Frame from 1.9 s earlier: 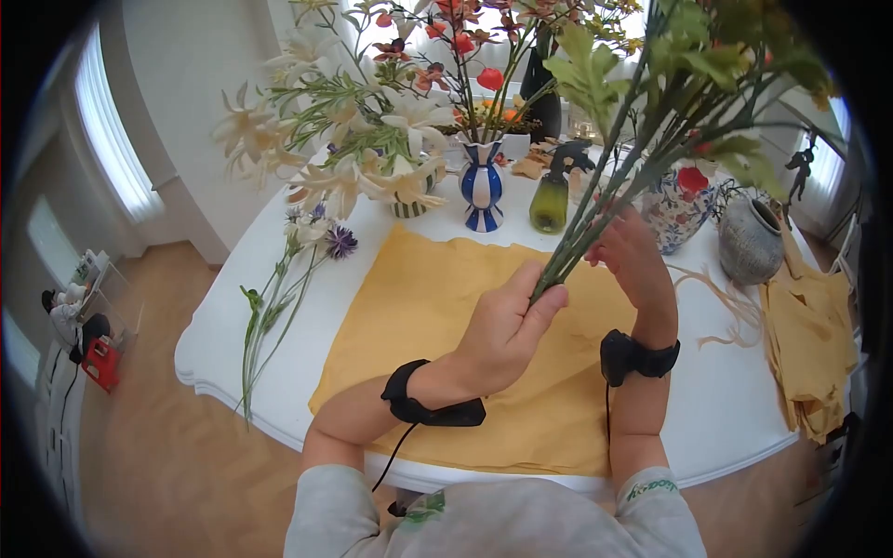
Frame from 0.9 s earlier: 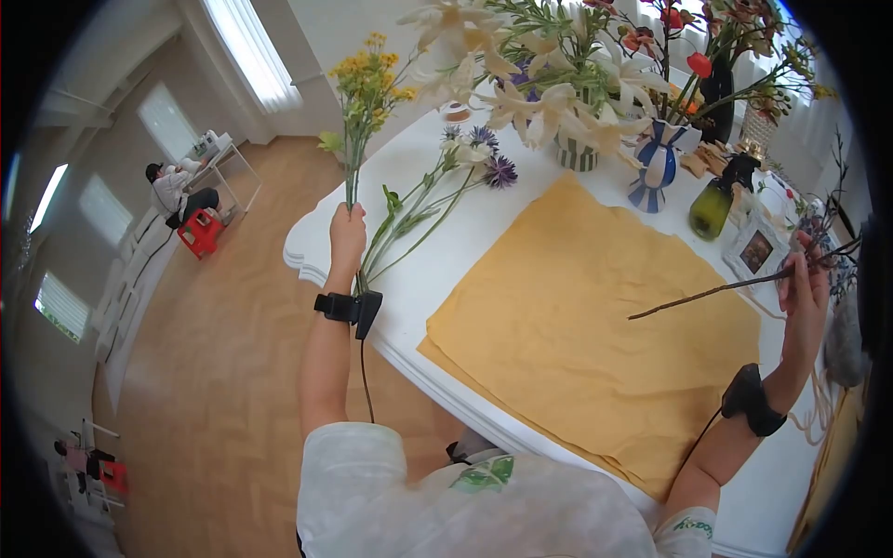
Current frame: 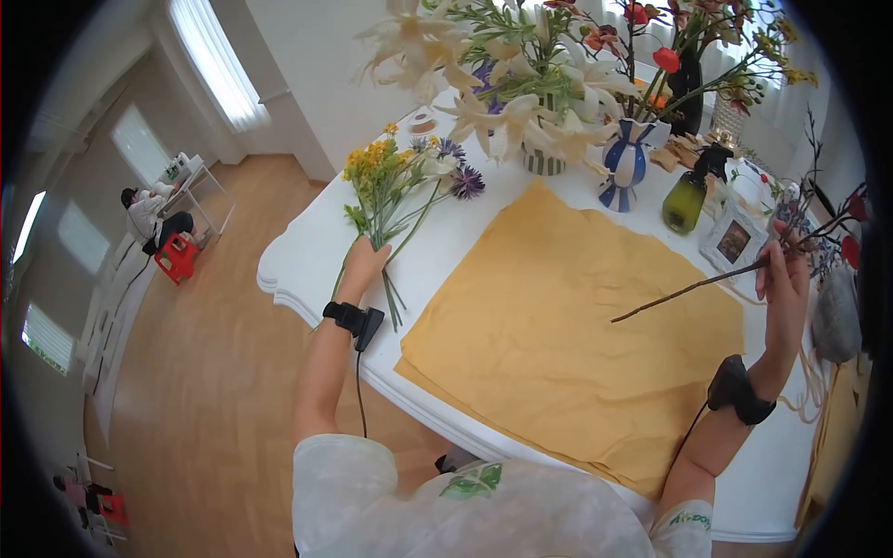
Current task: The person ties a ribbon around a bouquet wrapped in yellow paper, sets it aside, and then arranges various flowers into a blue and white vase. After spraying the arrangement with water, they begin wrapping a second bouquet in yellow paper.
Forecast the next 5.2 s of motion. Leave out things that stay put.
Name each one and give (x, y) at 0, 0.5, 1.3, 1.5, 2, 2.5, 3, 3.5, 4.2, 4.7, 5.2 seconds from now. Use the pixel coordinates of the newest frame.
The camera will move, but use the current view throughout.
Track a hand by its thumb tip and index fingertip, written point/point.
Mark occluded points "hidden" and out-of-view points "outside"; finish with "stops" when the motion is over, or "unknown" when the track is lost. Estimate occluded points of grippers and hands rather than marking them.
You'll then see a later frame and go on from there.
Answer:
dark branch with red and orange blossoms: (798, 247) (799, 240) (675, 86) (657, 77) (632, 79) (623, 74) (644, 71) (723, 126) (805, 171) (862, 317) (839, 316)
single yellow flower stem: (726, 77) (726, 77) (734, 75) (738, 69) (721, 52) (711, 42) (759, 29) (754, 153) (773, 201) (716, 205) (256, 158)
left hand: (387, 247)/(372, 248) (573, 288)/(577, 266) (629, 206)/(631, 208) (616, 203)/(619, 202) (611, 201)/(616, 199) (609, 202)/(613, 202) (609, 199)/(614, 197) (669, 230)/(667, 230) (714, 283)/(717, 273) (658, 277)/(672, 272) (296, 184)/(303, 172)
right hand: (776, 244)/(773, 224) (771, 247)/(768, 222) (678, 112)/(678, 122) (672, 99)/(676, 109) (670, 86)/(672, 88) (666, 62)/(666, 72) outside/(721, 3) (733, 158)/(724, 170) (741, 258)/(737, 245) (818, 345)/(811, 304) (834, 321)/(829, 299)

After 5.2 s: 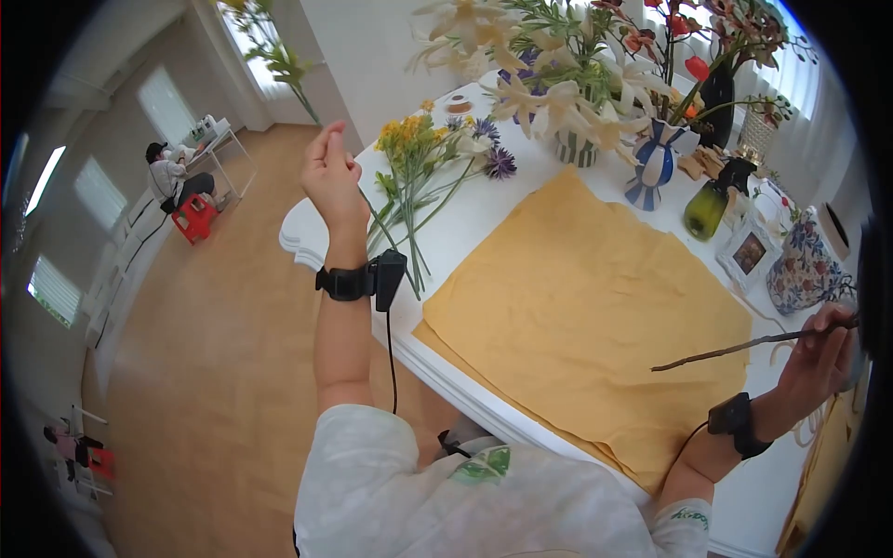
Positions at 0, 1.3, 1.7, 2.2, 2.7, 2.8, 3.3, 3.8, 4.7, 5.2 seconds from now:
dark branch with red and orange blossoms: (844, 325) (807, 184) (828, 198) (824, 120) (793, 82) (789, 79) (764, 74) (764, 87) (766, 73) (787, 119)
single yellow flower stem: (307, 106) (416, 166) stops
left hand: (341, 137)/(349, 127) (678, 308)/(694, 277) (726, 282)/(728, 279) (670, 134)/(658, 126) (674, 108)/(660, 103) (671, 107)/(658, 104) (663, 106)/(656, 106) (663, 108)/(656, 106) (669, 112)/(663, 103) (668, 110)/(663, 103)
right hand: (839, 329)/(836, 307) (771, 243)/(759, 220) (782, 231)/(775, 215) (799, 120)/(790, 119) (765, 75)/(755, 75) (757, 75)/(748, 75) (723, 83)/(718, 88) (702, 102)/(702, 109) (686, 133)/(704, 144) (690, 100)/(693, 94)

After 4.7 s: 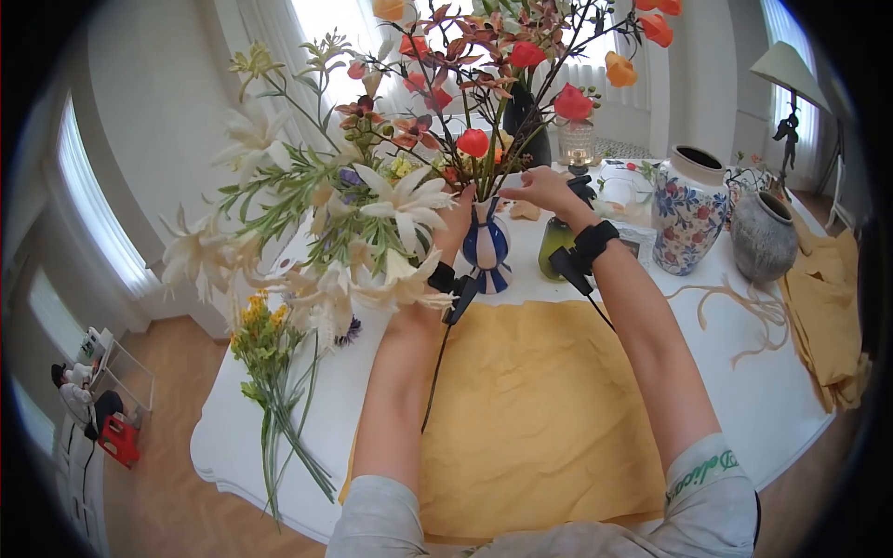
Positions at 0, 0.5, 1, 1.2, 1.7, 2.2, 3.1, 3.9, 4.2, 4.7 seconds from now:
dark branch with red and orange blossoms: (558, 73) (599, 105) (599, 102) (598, 102) (591, 96) (601, 94) (625, 112) (627, 123) (602, 90) (574, 70)
right hand: (499, 199)/(523, 194) (489, 162)/(491, 149) (486, 158)/(480, 151) (484, 155)/(482, 147) (484, 154)/(482, 150) (485, 148)/(483, 147) (487, 159)/(479, 155) (499, 182)/(494, 173) (498, 169)/(499, 166) (486, 166)/(485, 161)

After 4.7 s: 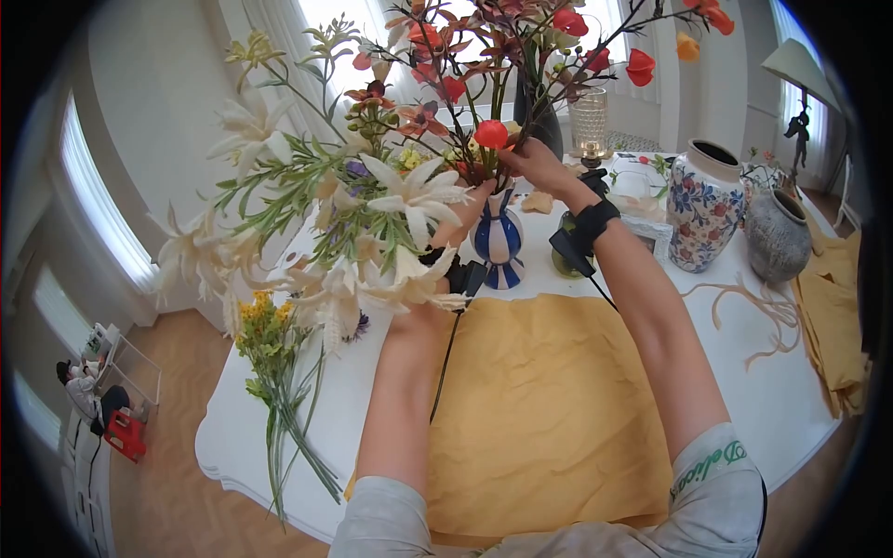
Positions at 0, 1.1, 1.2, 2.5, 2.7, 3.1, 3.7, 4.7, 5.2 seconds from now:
dark branch with red and orange blossoms: (590, 59) (656, 112) (656, 112) (632, 83) (638, 81) (644, 103) stops
left hand: (491, 182)/(490, 175) (488, 189)/(474, 173) (488, 190)/(474, 174) (486, 181)/(484, 173) (491, 183)/(485, 177) (501, 191)/(482, 179) (480, 185)/(459, 183) (475, 153)/(460, 157) (477, 156)/(463, 160)
right hand: (499, 156)/(498, 152) (503, 189)/(499, 175) (505, 191)/(500, 177) (499, 181)/(498, 178) (498, 184)/(499, 184) (497, 186)/(502, 178) (502, 192)/(507, 171) (505, 176)/(510, 181) (506, 176)/(511, 182)

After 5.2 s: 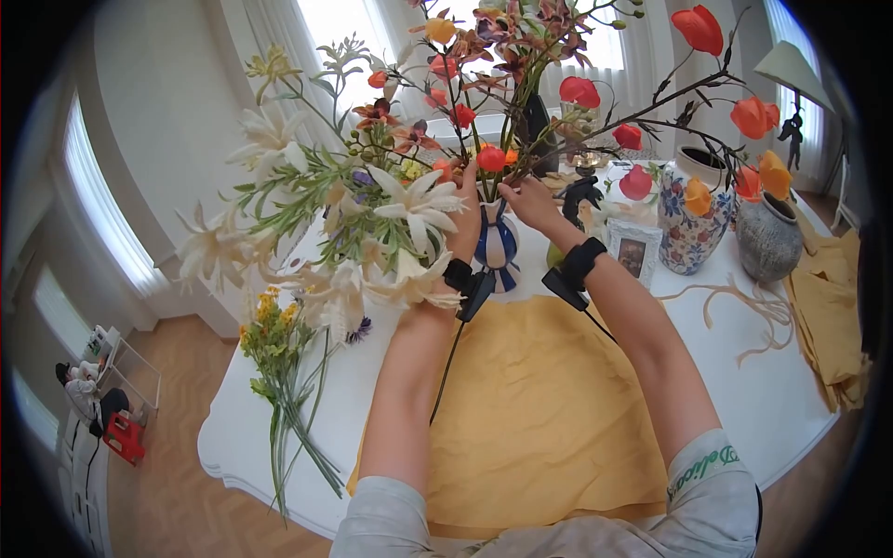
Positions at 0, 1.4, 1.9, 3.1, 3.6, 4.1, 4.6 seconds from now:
green spray bottle with black trigger: (567, 232) (567, 232) (567, 232) (591, 241) (627, 335) (565, 310) (583, 303)
left hand: (473, 166)/(461, 169) (497, 242)/(483, 235) (528, 369)/(519, 345) (542, 281)/(532, 266) (504, 261)/(488, 243) (484, 268)/(471, 252) (485, 269)/(474, 256)
right hand: (500, 184)/(505, 190) (542, 259)/(541, 232) (602, 370)/(595, 342) (593, 199)/(611, 182) (622, 308)/(610, 249) (539, 280)/(532, 232) (568, 273)/(571, 232)

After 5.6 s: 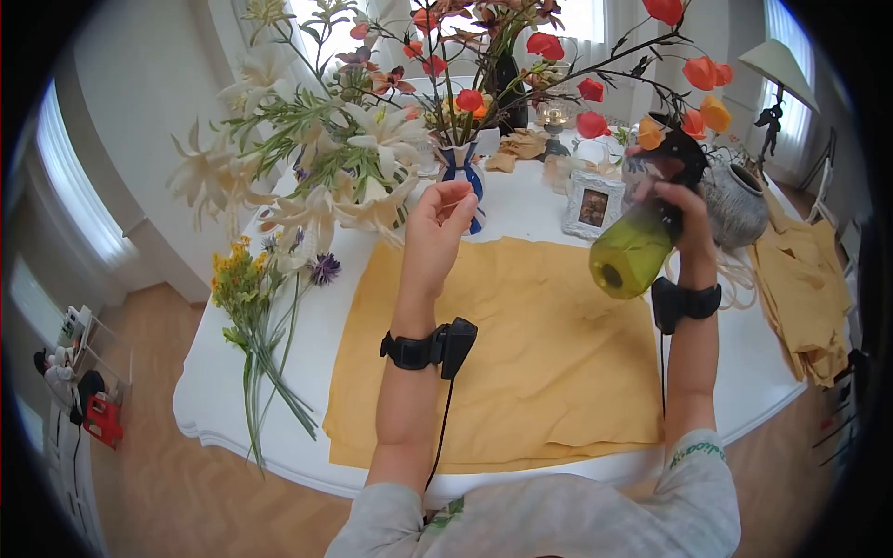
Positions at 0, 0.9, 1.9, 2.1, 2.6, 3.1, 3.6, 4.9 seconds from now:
green spray bottle with black trigger: (642, 230) (666, 118) (459, 181) (474, 221) (544, 184) (538, 196) (539, 198) (536, 205)
left hand: (470, 196)/(467, 189) (480, 203)/(476, 196) (420, 193)/(425, 187) (414, 192)/(420, 187) (442, 192)/(447, 189) (463, 197)/(468, 198) (473, 198)/(477, 199) (488, 149)/(417, 132)
right hand: (664, 184)/(644, 155) (661, 101)/(648, 88) (422, 130)/(438, 108) (444, 174)/(451, 160) (543, 148)/(555, 139) (529, 163)/(546, 147) (526, 171)/(551, 151) (485, 136)/(488, 107)

